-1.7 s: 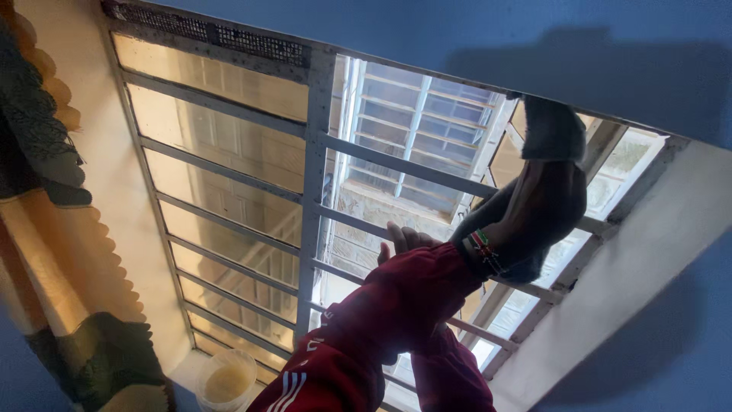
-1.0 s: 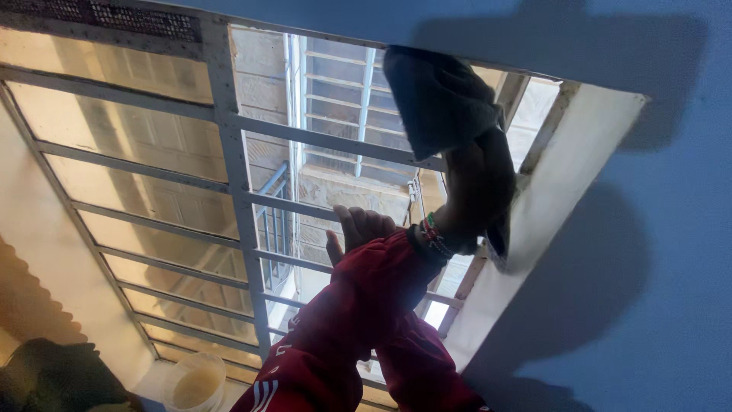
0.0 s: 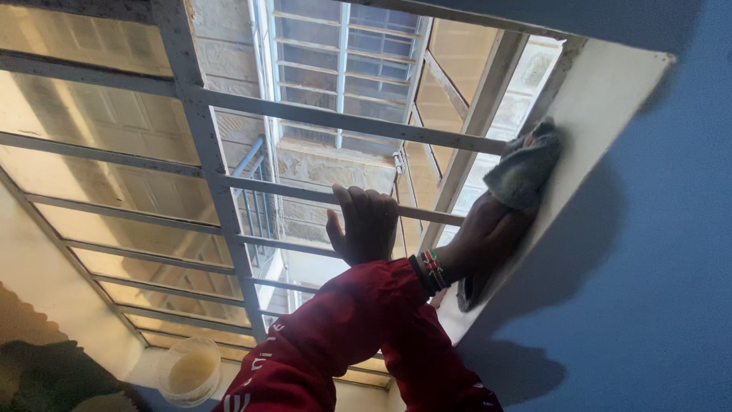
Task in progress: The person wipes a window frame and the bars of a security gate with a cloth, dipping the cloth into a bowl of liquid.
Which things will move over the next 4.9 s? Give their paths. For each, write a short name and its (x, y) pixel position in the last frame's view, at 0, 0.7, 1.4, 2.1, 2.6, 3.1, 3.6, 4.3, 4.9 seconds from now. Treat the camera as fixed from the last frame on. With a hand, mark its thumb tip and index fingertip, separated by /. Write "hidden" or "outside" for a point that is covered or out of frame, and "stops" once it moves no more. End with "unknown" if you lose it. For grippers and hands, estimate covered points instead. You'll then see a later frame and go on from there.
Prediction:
grey cleaning cloth: (524, 174) (406, 255) (398, 402) (351, 382) (340, 378) (346, 365) (365, 373) (418, 355) (464, 311)
left hand: (523, 210)/(536, 201) (386, 244)/(399, 226) (350, 367)/(348, 370) (334, 365)/(335, 358) (310, 358)/(321, 345) (317, 382)/(327, 352) (337, 374)/(339, 360) (402, 352)/(411, 339) (466, 332)/(477, 316)
right hand: (331, 215)/(337, 189) (361, 255)/(375, 230) (403, 396)/(389, 391) (347, 399)/(345, 378) (366, 362)/(364, 355) (356, 383)/(373, 339) (385, 382)/(391, 375) (488, 345)/(541, 355) (522, 350)/(547, 347)

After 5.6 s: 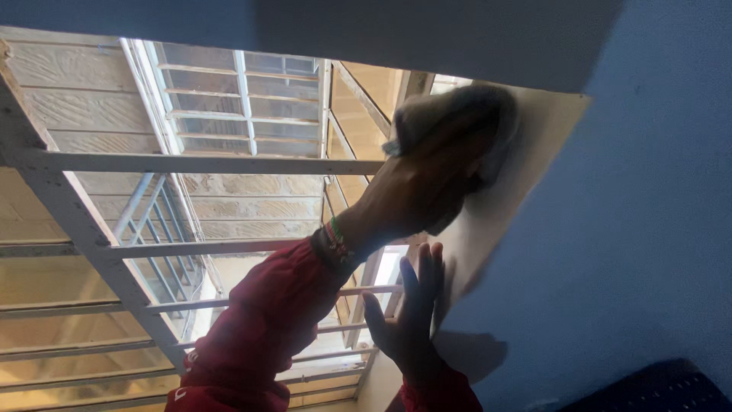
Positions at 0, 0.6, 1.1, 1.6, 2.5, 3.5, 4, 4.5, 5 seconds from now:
grey cleaning cloth: (463, 117) (449, 99) (411, 218) (451, 278) (460, 221) (423, 295) (420, 291) (380, 341) (377, 328)
left hand: (473, 179)/(486, 139) (468, 146)/(482, 108) (397, 238)/(401, 213) (409, 243)/(419, 225) (414, 243)/(391, 253) (402, 244)/(388, 257) (402, 242)/(384, 254) (355, 339)/(362, 346) (372, 343)/(379, 330)
right hand: (365, 290)/(407, 255) (381, 294)/(419, 272) (421, 305)/(462, 291) (424, 293)/(455, 284) (431, 258)/(453, 226) (408, 312)/(418, 285) (403, 322)/(421, 286) (394, 351)/(386, 324) (379, 357)/(387, 321)

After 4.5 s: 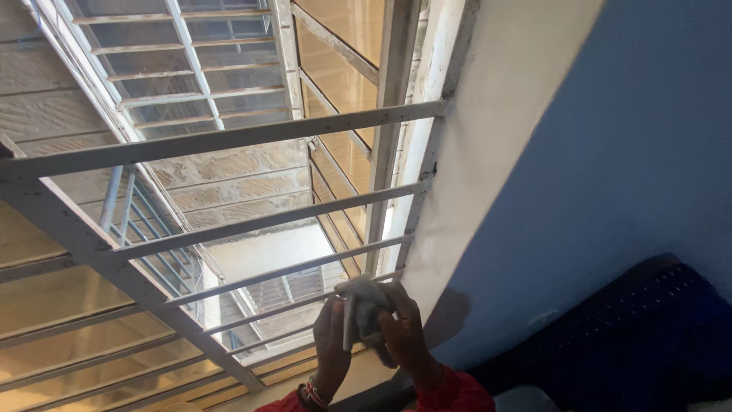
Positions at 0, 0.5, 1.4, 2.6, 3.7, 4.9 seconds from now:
grey cleaning cloth: (366, 307) (361, 294) (419, 264) (442, 240) (437, 264) (401, 308)
left hand: (342, 309)/(351, 314) (359, 309)/(366, 294) (426, 278)/(430, 264) (443, 268)/(440, 257) (439, 292)/(437, 269) (399, 322)/(393, 311)
right hand: (380, 314)/(368, 290) (366, 324)/(367, 287) (462, 282)/(479, 243) (490, 307)/(496, 248) (487, 319)/(493, 258) (450, 277)/(469, 254)

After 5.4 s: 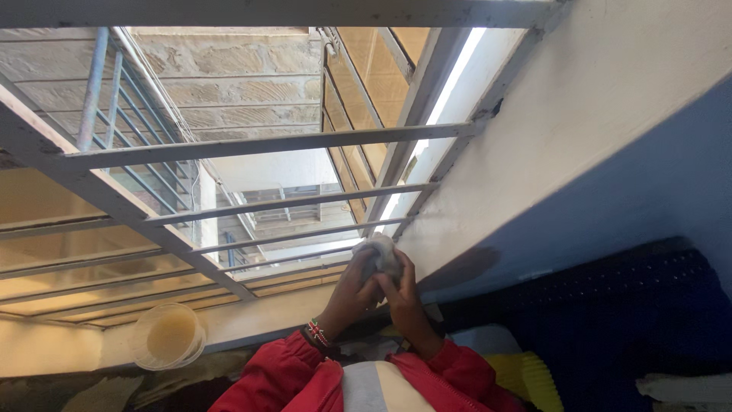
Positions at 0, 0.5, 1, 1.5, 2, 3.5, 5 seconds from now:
grey cleaning cloth: (380, 256) (399, 239) (395, 245) (400, 241) (395, 240) (377, 269) (384, 276)
left hand: (376, 276)/(377, 253) (383, 256)/(392, 234) (394, 261)/(397, 243) (399, 256)/(406, 233) (393, 264)/(400, 244) (375, 285)/(384, 268) (380, 278)/(379, 264)
right hand: (383, 279)/(392, 252) (381, 269)/(399, 244) (371, 277)/(394, 251) (379, 265)/(406, 243) (376, 268)/(400, 249) (363, 292)/(383, 270) (367, 300)/(387, 276)

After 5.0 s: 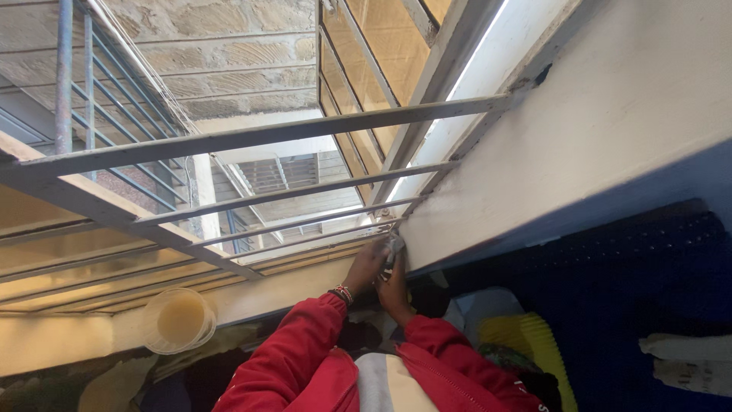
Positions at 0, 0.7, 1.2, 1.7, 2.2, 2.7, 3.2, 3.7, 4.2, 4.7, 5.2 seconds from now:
grey cleaning cloth: (391, 248) (399, 246) (396, 257) (393, 266) (399, 265) (395, 270) (384, 274) (348, 276) (367, 275) (374, 274) (326, 277)
left hand: (386, 251)/(385, 237) (392, 264)/(396, 243) (389, 269)/(396, 257) (387, 269)/(384, 260) (395, 269)/(398, 256) (392, 277)/(395, 266) (384, 275)/(386, 267) (336, 290)/(341, 280) (329, 299)/(332, 292) (308, 300)/(309, 296) (302, 303)/(303, 299)
right hand: (374, 273)/(393, 248) (384, 258)/(396, 247) (382, 266)/(396, 254) (376, 283)/(402, 263) (383, 273)/(400, 262) (380, 269)/(390, 257) (378, 270)/(378, 264) (349, 282)/(356, 267) (356, 286)/(360, 271) (355, 280)/(366, 268) (331, 281)/(331, 266)

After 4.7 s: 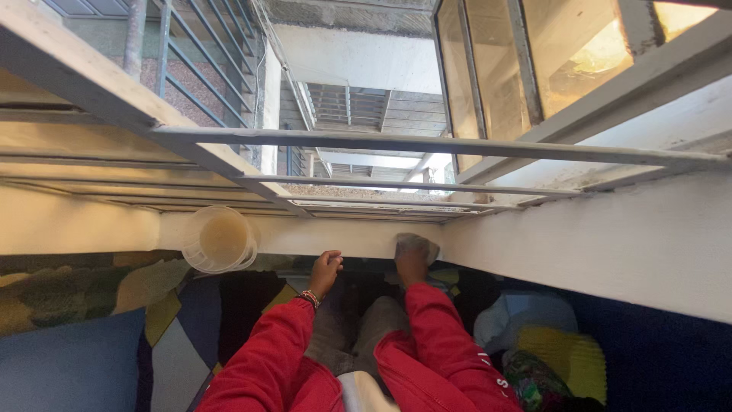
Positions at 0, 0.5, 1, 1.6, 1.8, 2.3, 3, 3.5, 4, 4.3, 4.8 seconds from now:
grey cleaning cloth: (416, 247) (366, 237) (348, 238) (389, 241) (339, 234) (412, 240) (332, 247) (417, 275) (386, 275) (369, 298) (360, 290)
left hand: (342, 257)/(343, 251) (335, 257)/(335, 252) (331, 256)/(331, 251) (332, 254)/(332, 249) (329, 254)/(330, 248) (326, 256)/(327, 251) (314, 275)/(314, 269) (359, 268)/(360, 261) (340, 271)/(354, 262) (333, 293)/(343, 280) (323, 291)/(336, 288)
right hand: (395, 248)/(410, 238) (371, 243)/(374, 227) (352, 249)/(354, 231) (378, 248)/(384, 232) (344, 245)/(343, 231) (399, 242)/(412, 231) (339, 256)/(329, 247) (414, 265)/(414, 258) (416, 265)/(380, 260) (398, 282)/(360, 273) (371, 294)/(360, 261)

